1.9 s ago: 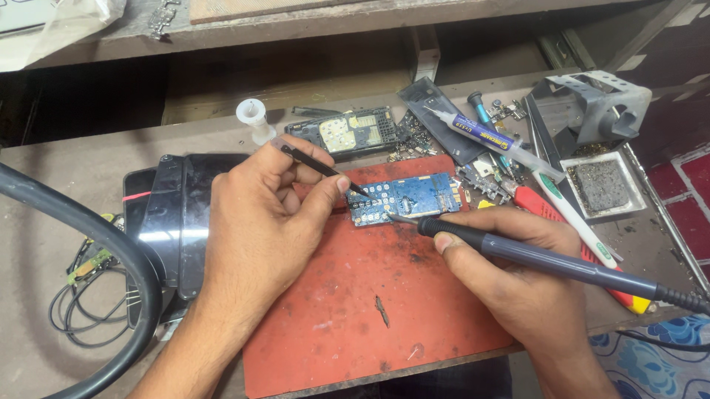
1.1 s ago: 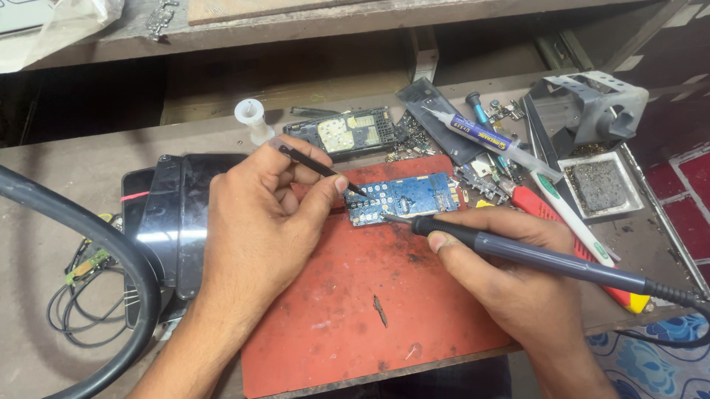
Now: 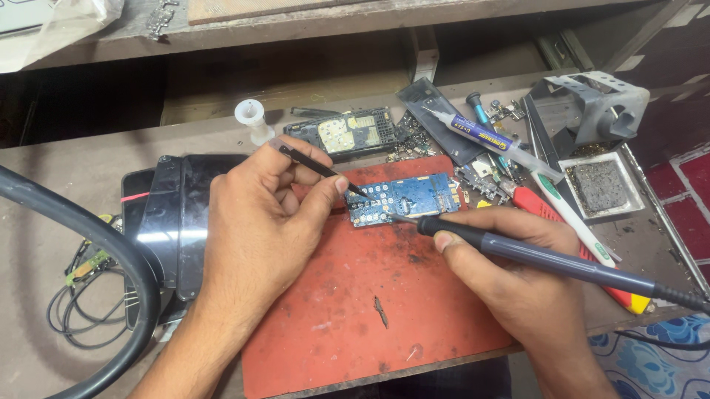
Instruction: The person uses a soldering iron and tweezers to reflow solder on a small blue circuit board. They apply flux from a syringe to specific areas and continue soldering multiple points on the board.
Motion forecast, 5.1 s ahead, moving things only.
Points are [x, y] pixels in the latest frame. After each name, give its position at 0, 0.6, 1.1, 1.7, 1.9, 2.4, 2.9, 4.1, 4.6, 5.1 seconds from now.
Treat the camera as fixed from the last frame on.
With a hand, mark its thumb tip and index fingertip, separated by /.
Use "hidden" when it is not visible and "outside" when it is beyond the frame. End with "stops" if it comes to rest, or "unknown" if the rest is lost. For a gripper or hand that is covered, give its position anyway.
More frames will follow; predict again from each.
blue-grey soldering iron: [526, 254] [521, 254] [520, 254] [525, 256] [517, 255] [523, 255] [496, 251] [496, 256] stops
right hand: [444, 241]/[443, 223] [442, 243]/[440, 224] [441, 243]/[440, 225] [442, 244]/[442, 225] [440, 242]/[440, 223] [442, 241]/[443, 219] [419, 241]/[417, 224] stops

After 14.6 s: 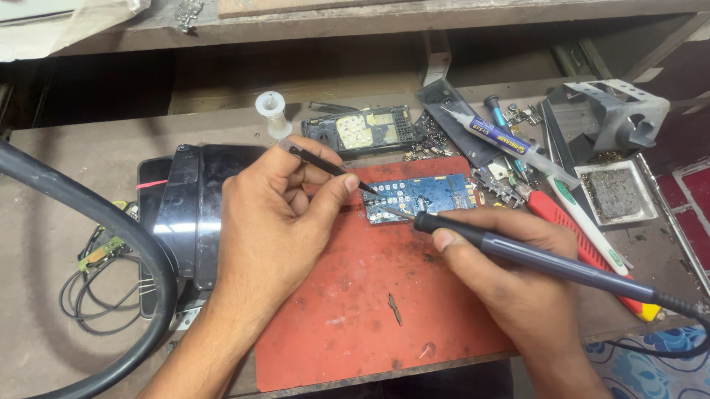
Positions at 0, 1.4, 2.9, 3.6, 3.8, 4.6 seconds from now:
blue-grey soldering iron: [524, 255] [506, 203] stops
black tweezers: [334, 170] [321, 184] stops
left hand: [346, 178]/[338, 173] [334, 192]/[326, 186] stops
right hand: [443, 239]/[441, 219] [428, 204]/[426, 191] stops

